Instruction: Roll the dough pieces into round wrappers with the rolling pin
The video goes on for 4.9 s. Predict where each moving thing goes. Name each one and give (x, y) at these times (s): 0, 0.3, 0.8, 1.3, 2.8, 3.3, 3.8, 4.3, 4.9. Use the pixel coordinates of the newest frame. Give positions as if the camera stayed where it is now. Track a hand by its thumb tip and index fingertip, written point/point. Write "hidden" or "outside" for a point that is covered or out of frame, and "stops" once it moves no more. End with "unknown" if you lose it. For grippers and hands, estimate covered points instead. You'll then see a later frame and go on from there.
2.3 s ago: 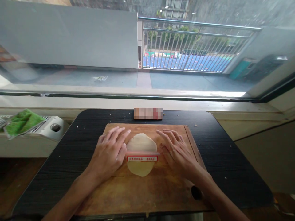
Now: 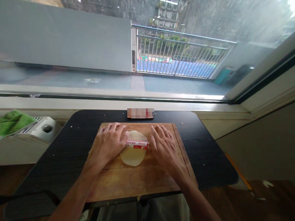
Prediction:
wooden rolling pin with red and white label: (136, 145) (136, 146) (138, 139) (137, 147) (136, 144) (135, 146) (131, 145) (125, 143) (126, 142)
left hand: (125, 131)/(125, 127) (126, 131)/(127, 128) (126, 131)/(126, 129) (128, 132)/(129, 127) (128, 132)/(130, 126) (126, 131)/(127, 128) (116, 127)/(115, 137) (104, 123)/(106, 130) (104, 125)/(108, 127)
right hand: (152, 136)/(151, 126) (151, 139)/(150, 128) (150, 124)/(151, 110) (153, 144)/(155, 131) (150, 140)/(152, 127) (149, 140)/(151, 127) (147, 141)/(147, 142) (139, 134)/(140, 140) (136, 132)/(139, 124)

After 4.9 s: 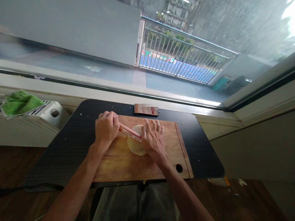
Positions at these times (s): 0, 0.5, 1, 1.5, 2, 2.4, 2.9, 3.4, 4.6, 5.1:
wooden rolling pin with red and white label: (133, 134) (133, 135) (133, 135) (135, 134) (134, 136) (136, 133) (136, 132) (137, 134) (136, 129) (136, 133)
right hand: (144, 127)/(146, 119) (145, 126)/(148, 118) (145, 127)/(148, 118) (147, 122)/(149, 115) (144, 128)/(147, 118) (146, 120)/(148, 113) (146, 119)/(147, 112) (144, 123)/(145, 114) (144, 115)/(146, 109) (137, 129)/(139, 119)

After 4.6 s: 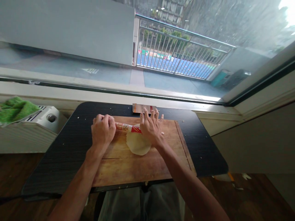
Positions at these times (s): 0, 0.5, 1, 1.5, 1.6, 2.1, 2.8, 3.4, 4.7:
wooden rolling pin with red and white label: (136, 130) (135, 133) (142, 122) (144, 115) (144, 115) (142, 120) (137, 135) (138, 133) (138, 130)
flat round dough wrapper: (139, 140) (139, 140) (139, 140) (144, 141) (145, 142) (142, 141) stops
left hand: (111, 117)/(113, 121) (110, 117)/(113, 119) (122, 123)/(120, 123) (144, 155)/(148, 132) (143, 157)/(150, 133) (140, 153)/(147, 133) (121, 119)/(121, 126) (119, 119)/(120, 125) (120, 117)/(120, 122)
right hand: (143, 115)/(144, 108) (136, 129)/(138, 120) (149, 129)/(150, 127) (151, 124)/(151, 122) (152, 123)/(151, 122) (148, 127)/(148, 127) (147, 131)/(146, 123) (150, 125)/(151, 116) (149, 118)/(151, 111)

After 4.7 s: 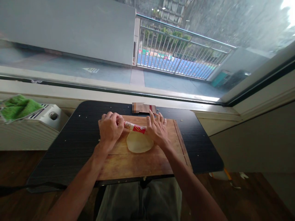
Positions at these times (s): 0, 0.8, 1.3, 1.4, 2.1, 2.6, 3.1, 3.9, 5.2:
wooden rolling pin with red and white label: (137, 128) (138, 127) (136, 130) (137, 130) (136, 132) (135, 127) (131, 128) (130, 133) (129, 128)
left hand: (120, 116)/(120, 121) (119, 116)/(119, 120) (118, 116)/(119, 120) (118, 116)/(119, 120) (116, 116)/(117, 120) (111, 115)/(114, 116) (103, 116)/(107, 114) (104, 116)/(107, 113) (103, 116)/(104, 112)
right hand: (148, 117)/(149, 110) (148, 114)/(149, 107) (147, 122)/(150, 113) (147, 119)/(151, 111) (145, 124)/(149, 113) (150, 112)/(148, 108) (150, 114)/(147, 109) (146, 127)/(150, 116) (148, 114)/(150, 105)

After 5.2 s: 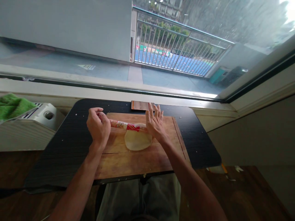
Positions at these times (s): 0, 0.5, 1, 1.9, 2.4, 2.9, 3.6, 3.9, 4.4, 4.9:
left hand: (101, 114)/(102, 110) (101, 113)/(102, 109) (101, 114)/(101, 110) (102, 114)/(102, 110) (104, 114)/(103, 111) (104, 113)/(103, 111) (104, 114)/(104, 111) (104, 113)/(104, 112) (106, 114)/(108, 112) (105, 128)/(107, 120)
right hand: (147, 111)/(149, 102) (145, 124)/(146, 112) (145, 113)/(146, 104) (143, 114)/(144, 104) (142, 123)/(142, 112) (145, 110)/(144, 102) (144, 103)/(142, 98) (144, 102)/(141, 98) (142, 103)/(139, 99) (140, 123)/(138, 112)

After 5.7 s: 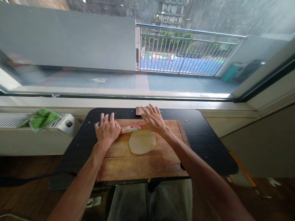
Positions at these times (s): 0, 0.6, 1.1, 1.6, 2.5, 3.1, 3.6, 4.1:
wooden rolling pin with red and white label: (132, 128) (133, 129) (133, 137) (134, 130) (142, 119) (145, 121) (145, 123) (145, 126)
left hand: (115, 122)/(113, 113) (117, 123)/(117, 116) (119, 134)/(115, 123) (119, 124)/(118, 118) (132, 110)/(129, 115) (135, 116)/(135, 120) (134, 117)/(131, 124) (133, 117)/(129, 123)
right hand: (142, 114)/(141, 107) (144, 119)/(141, 109) (146, 132)/(146, 120) (142, 121)/(143, 112) (151, 122)/(151, 120) (156, 122)/(156, 120) (156, 125)/(154, 122) (154, 129)/(152, 124)

